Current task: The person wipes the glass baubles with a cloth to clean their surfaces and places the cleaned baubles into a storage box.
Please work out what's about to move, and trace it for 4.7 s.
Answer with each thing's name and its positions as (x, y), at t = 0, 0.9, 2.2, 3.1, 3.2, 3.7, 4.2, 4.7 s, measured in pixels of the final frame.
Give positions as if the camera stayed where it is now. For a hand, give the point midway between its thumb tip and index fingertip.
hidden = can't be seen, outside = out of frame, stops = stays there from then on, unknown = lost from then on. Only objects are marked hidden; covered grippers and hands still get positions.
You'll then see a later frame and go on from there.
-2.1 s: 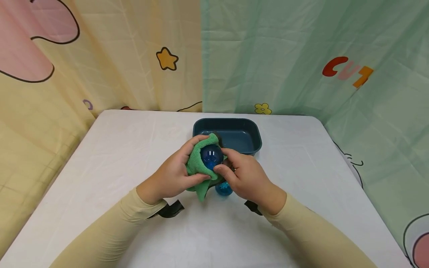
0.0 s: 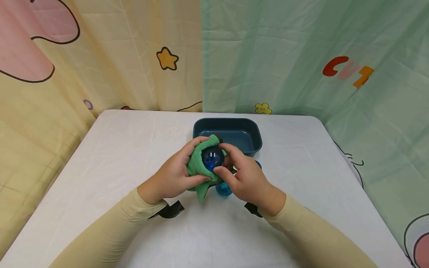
green cleaning cloth: (196, 167) (196, 166) (197, 166) (196, 167) (197, 168) (197, 168) (191, 160) (173, 159)
dark blue glass bauble: (213, 159) (212, 157) (212, 157) (212, 158) (211, 158) (212, 159) (220, 153) (230, 131)
left hand: (208, 157) (209, 157) (209, 157) (208, 161) (209, 161) (210, 160) (195, 150) (173, 150)
right hand: (215, 158) (215, 160) (213, 159) (213, 159) (212, 159) (212, 161) (219, 153) (229, 132)

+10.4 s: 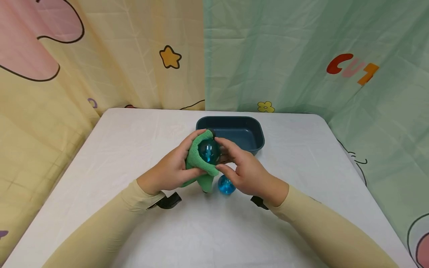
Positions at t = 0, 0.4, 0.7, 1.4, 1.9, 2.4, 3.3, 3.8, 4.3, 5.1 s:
green cleaning cloth: (196, 162) (200, 165) (199, 165) (200, 165) (203, 168) (204, 168) (206, 169) (206, 171) (205, 171) (205, 175)
turquoise glass bauble: (209, 151) (212, 157) (211, 154) (213, 153) (216, 156) (217, 156) (218, 157) (218, 159) (217, 160) (218, 164)
left hand: (207, 152) (210, 156) (209, 154) (211, 153) (214, 155) (215, 155) (217, 157) (217, 158) (215, 160) (217, 164)
right hand: (214, 154) (216, 157) (216, 156) (217, 155) (219, 156) (220, 158) (220, 159) (222, 161) (220, 163) (221, 166)

